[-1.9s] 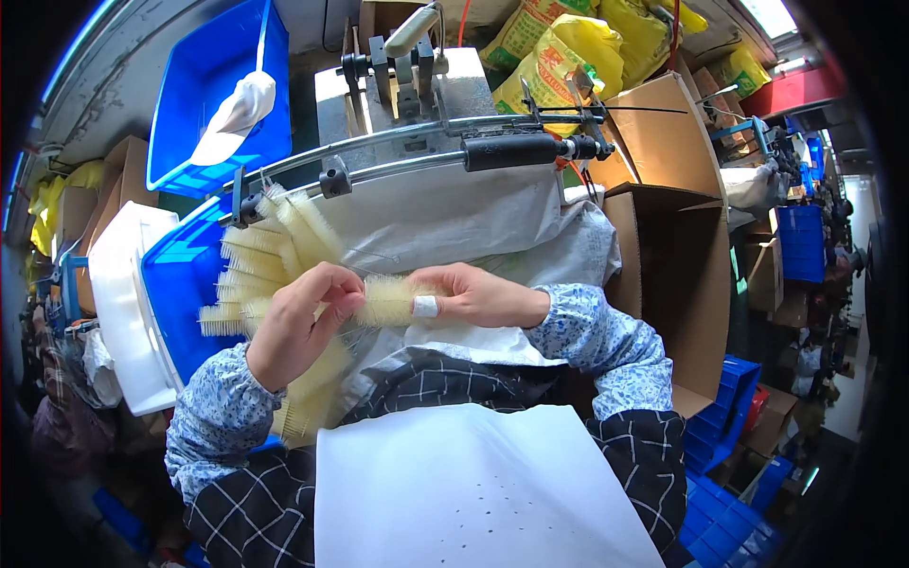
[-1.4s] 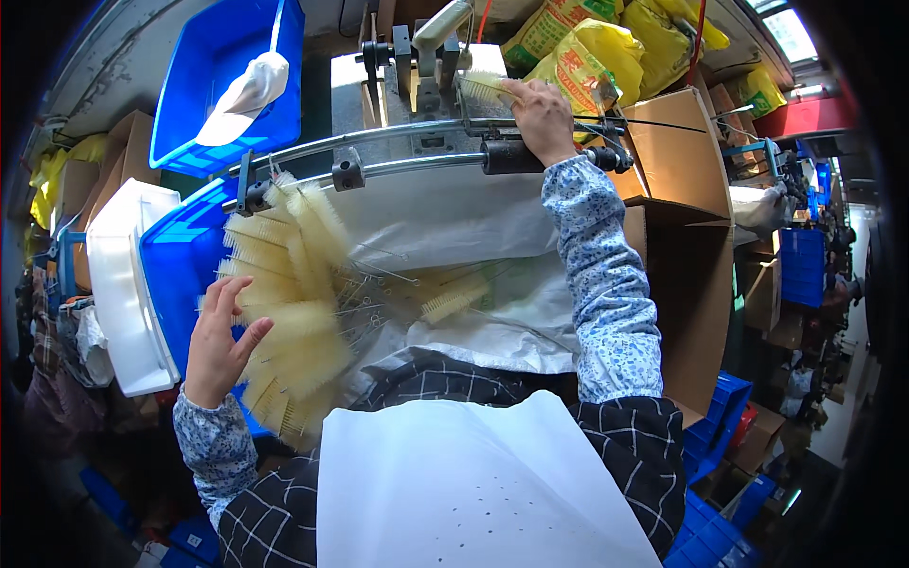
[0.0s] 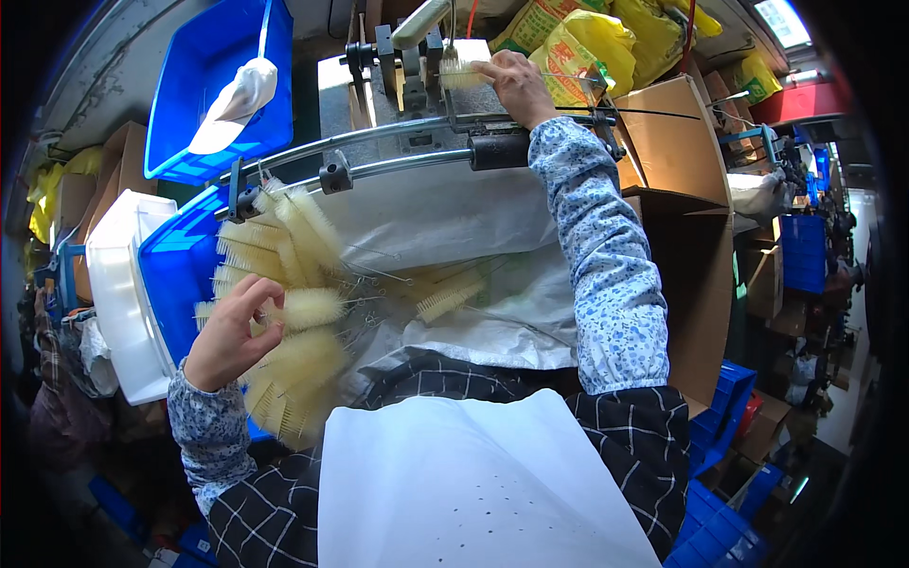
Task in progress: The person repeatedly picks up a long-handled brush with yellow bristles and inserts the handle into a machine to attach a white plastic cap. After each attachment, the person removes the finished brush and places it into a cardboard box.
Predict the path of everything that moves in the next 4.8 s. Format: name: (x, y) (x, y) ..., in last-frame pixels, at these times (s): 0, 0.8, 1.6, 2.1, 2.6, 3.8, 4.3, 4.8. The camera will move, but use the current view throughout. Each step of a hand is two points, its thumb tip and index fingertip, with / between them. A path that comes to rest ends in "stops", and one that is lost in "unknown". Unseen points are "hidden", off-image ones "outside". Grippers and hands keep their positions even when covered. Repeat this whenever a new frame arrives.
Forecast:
yellow bristle brush: (470, 72) (474, 73) (441, 73) (388, 77) (470, 70) (470, 306) stops
yellow bristle brush: (301, 308) (298, 312) (295, 327) (323, 335) (277, 298) (427, 267) (489, 80) (480, 83)
machine sliding carriage with black grip: (508, 149) (504, 151) (469, 151) (405, 159) (503, 146) (520, 150) stops
left hand: (276, 327)/(278, 302) (243, 347)/(236, 313) (244, 361)/(239, 324) (271, 363)/(273, 321) (219, 323)/(212, 287) (366, 279)/(372, 236) (308, 229)/(305, 186) (284, 251)/(297, 219)
right hand: (489, 75)/(471, 67) (520, 95)/(527, 74) (490, 94)/(494, 77) (437, 95)/(445, 77) (518, 92)/(521, 74) (513, 267)/(481, 231) (512, 93)/(500, 79) (497, 93)/(488, 79)

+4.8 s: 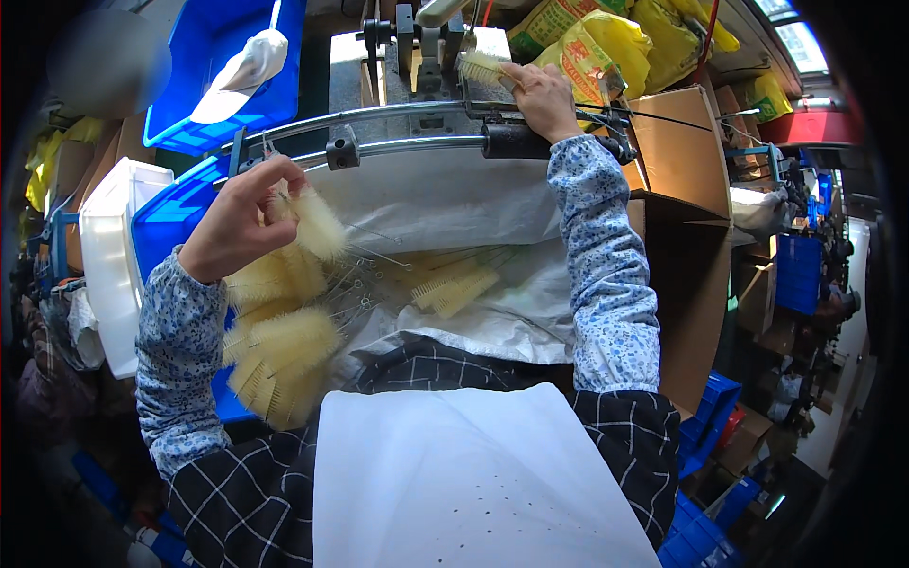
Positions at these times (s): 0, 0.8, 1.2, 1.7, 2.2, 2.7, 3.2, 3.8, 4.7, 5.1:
yellow bristle brush: (493, 71) (503, 63) (476, 59) (417, 54) (465, 56) (526, 53) hidden hidden hidden hidden
yellow bristle brush: (313, 220) (286, 222) (277, 226) (291, 219) (280, 218) (315, 226) (402, 227) (493, 70) (505, 64) (487, 57)
yellow bristle brush: hidden hidden hidden hidden hidden hidden (302, 344) (303, 332) (279, 303) (282, 293)
machine sliding carriage with black grip: (524, 141) (527, 141) (500, 137) (437, 137) (489, 137) (528, 139) (528, 139) (528, 139) (528, 139) (511, 137)
left hand: (281, 223)/(297, 191) (227, 226)/(231, 184) (217, 233)/(216, 188) (225, 223)/(233, 168) (220, 223)/(224, 175) (245, 217)/(263, 156) (371, 249)/(387, 191) (280, 355)/(287, 326) (238, 332)/(235, 304) (237, 329)/(231, 294)
right hand: (509, 82)/(501, 67) (542, 89)/(557, 67) (521, 85)/(531, 63) (464, 77)/(474, 61) (512, 84)/(519, 63) (586, 75)/(583, 65) (429, 236)/(402, 230) (512, 80)/(501, 66) (547, 82)/(557, 55) (530, 83)/(540, 64)

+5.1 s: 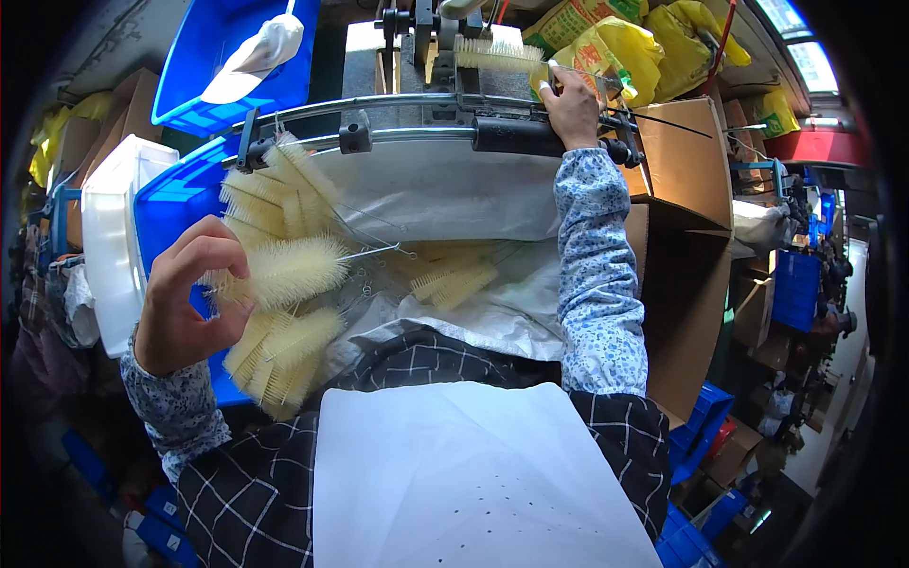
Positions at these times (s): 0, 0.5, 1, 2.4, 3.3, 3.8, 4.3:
yellow bristle brush: (500, 55) (453, 47) (447, 47) hidden hidden hidden hidden
yellow bristle brush: (288, 271) (296, 273) (306, 263) (509, 68) (503, 58) (514, 58) (479, 56)
yellow bristle brush: hidden hidden hidden (293, 213) (276, 217) (287, 212) (265, 213)
machine sliding carriage with black grip: (518, 135) (469, 128) (462, 128) (534, 136) (534, 136) (531, 138) (499, 132)
left hand: (240, 306)/(238, 270) (246, 307)/(248, 271) (255, 290)/(262, 257) (304, 222)/(305, 185) (250, 212)/(248, 184) (259, 211)/(256, 182) (231, 214)/(224, 184)
right hand: (541, 83)/(551, 65) (498, 72)/(507, 56) (493, 74)/(500, 58) (533, 83)/(523, 66) (528, 66)/(512, 49) (554, 85)/(563, 67) (525, 80)/(535, 61)

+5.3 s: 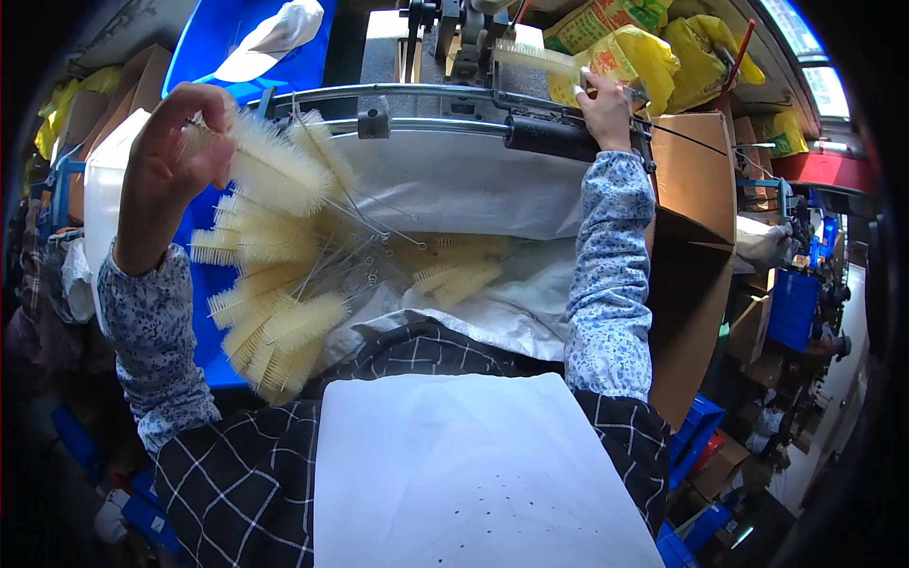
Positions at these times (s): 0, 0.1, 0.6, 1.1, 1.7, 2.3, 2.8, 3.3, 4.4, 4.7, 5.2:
yellow bristle brush: (538, 58) (548, 61) (473, 254) (473, 254) (473, 254) (473, 254) (473, 254) (473, 254) (473, 254) hidden hidden
yellow bristle brush: (277, 166) (292, 161) (438, 184) (536, 72) (529, 61) (544, 61) (526, 54) (483, 41) (545, 62) (474, 233) hidden
yellow bristle brush: hidden hidden (313, 323) (313, 323) (306, 298) (298, 268) (302, 272) (300, 274) (323, 215) (394, 213) (531, 72)
machine sliding carriage with black grip: (552, 138) (556, 139) (556, 139) (556, 139) (556, 139) (556, 139) (538, 134) (493, 124) (551, 137) stops
left hand: (221, 149)/(225, 122) (226, 136)/(231, 110) (392, 162)/(397, 132) (304, 362)/(322, 302) (265, 321)/(267, 292) (232, 307)/(228, 268) (240, 309)/(236, 269) (236, 315)/(226, 274) (248, 234)/(256, 176) (326, 231)/(333, 176) (296, 384)/(284, 307)
right hand: (578, 87)/(580, 74) (602, 82)/(603, 73) (564, 206)/(545, 166) (563, 92)/(558, 76) (550, 74)/(538, 60) (577, 89)/(600, 68) (563, 84)/(575, 67) (525, 71)/(536, 58) (616, 85)/(614, 74) (572, 196)/(558, 154) (560, 93)/(554, 76)

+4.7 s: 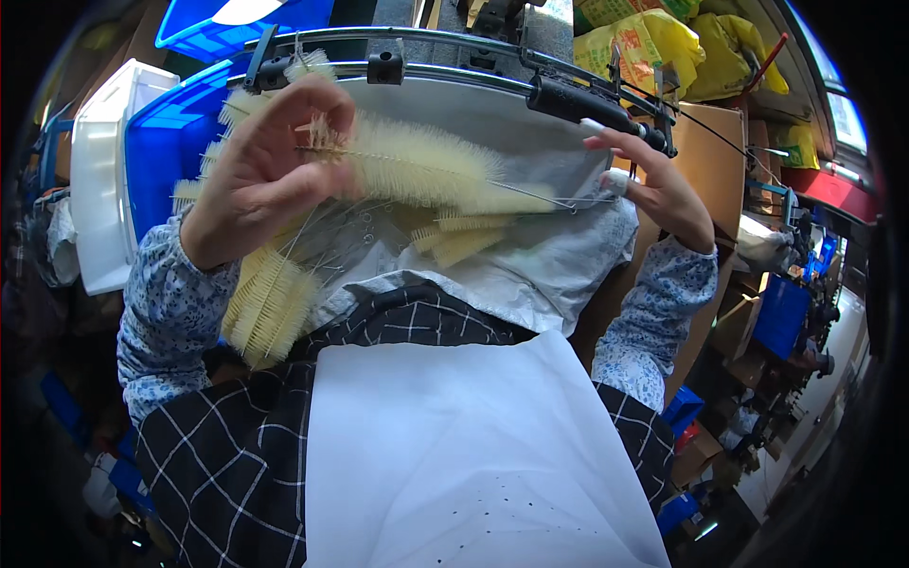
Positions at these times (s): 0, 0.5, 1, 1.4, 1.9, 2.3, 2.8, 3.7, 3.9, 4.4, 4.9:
yellow bristle brush: (415, 163) (575, 39) (568, 34) (579, 33) (581, 29) (570, 23) (522, 2) (591, 36) (581, 71) (531, 215) (531, 215)
yellow bristle brush: hidden hidden hidden hidden hidden hidden hidden (353, 225) (353, 225) (292, 194) (464, 123)
machine sliding carriage with black grip: (577, 106) (577, 106) (577, 106) (577, 106) (577, 106) (573, 105) (525, 86) (584, 108) stops
bunch of yellow bristle brushes: (270, 263) (270, 263) (270, 263) (270, 263) (270, 200) (265, 208) (279, 207) (341, 160) stops
left hand: (334, 177)/(351, 112) (283, 345)/(275, 259) (290, 345)/(290, 272) (210, 265)/(193, 209) (207, 269)/(230, 263) (184, 279)/(192, 275) (209, 276)/(233, 264) (216, 252)/(194, 229) (282, 265)/(259, 181) (245, 214)/(250, 185) (383, 256)/(429, 196)
right hand: (603, 174)/(593, 128) (599, 68)/(595, 49) (593, 60)/(590, 42) (593, 51)/(591, 34) (605, 56)/(616, 34) (602, 61)/(616, 46) (560, 42)/(574, 26) (612, 63)/(621, 49) (633, 55)/(638, 52) (642, 175)/(641, 132) (499, 153)/(485, 122)

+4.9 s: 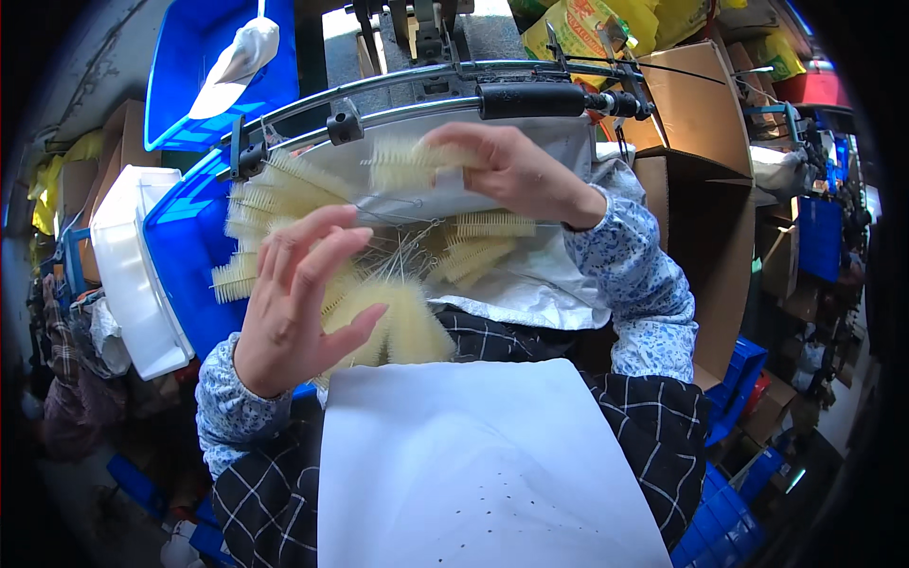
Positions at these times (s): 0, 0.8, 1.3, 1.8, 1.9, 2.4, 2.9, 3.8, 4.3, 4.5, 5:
yellow bristle brush: (415, 162) (479, 30) (481, 19) (475, 19) (471, 19) (406, 22) (461, 20) (543, 212) stops
yellow bristle brush: hidden (372, 285) (317, 293) (310, 292) (303, 296) (336, 294) (314, 289) (503, 169) (502, 30) (494, 27) (487, 19)
machine sliding carriage with black grip: (530, 99) (530, 99) (530, 99) (510, 99) (507, 99) (434, 104) (494, 100) (543, 98) stops
left hand: (369, 307)/(378, 252) (361, 329)/(378, 310) (295, 320)/(281, 293) (284, 314)/(266, 281) (277, 317)/(256, 284) (300, 316)/(284, 281) (279, 312)/(260, 276) (500, 169)/(498, 129) (507, 271)/(539, 233) (494, 268)/(520, 248) (484, 272)/(519, 255)
right hand: (449, 180)/(429, 156) (498, 36)/(480, 21) (517, 20)/(513, 6) (528, 41)/(535, 21) (525, 41)/(532, 21) (460, 40)/(467, 22) (514, 39)/(518, 21) (543, 182)/(509, 153) (525, 40)/(514, 24) (517, 38)/(504, 23) (520, 23)/(491, 8)

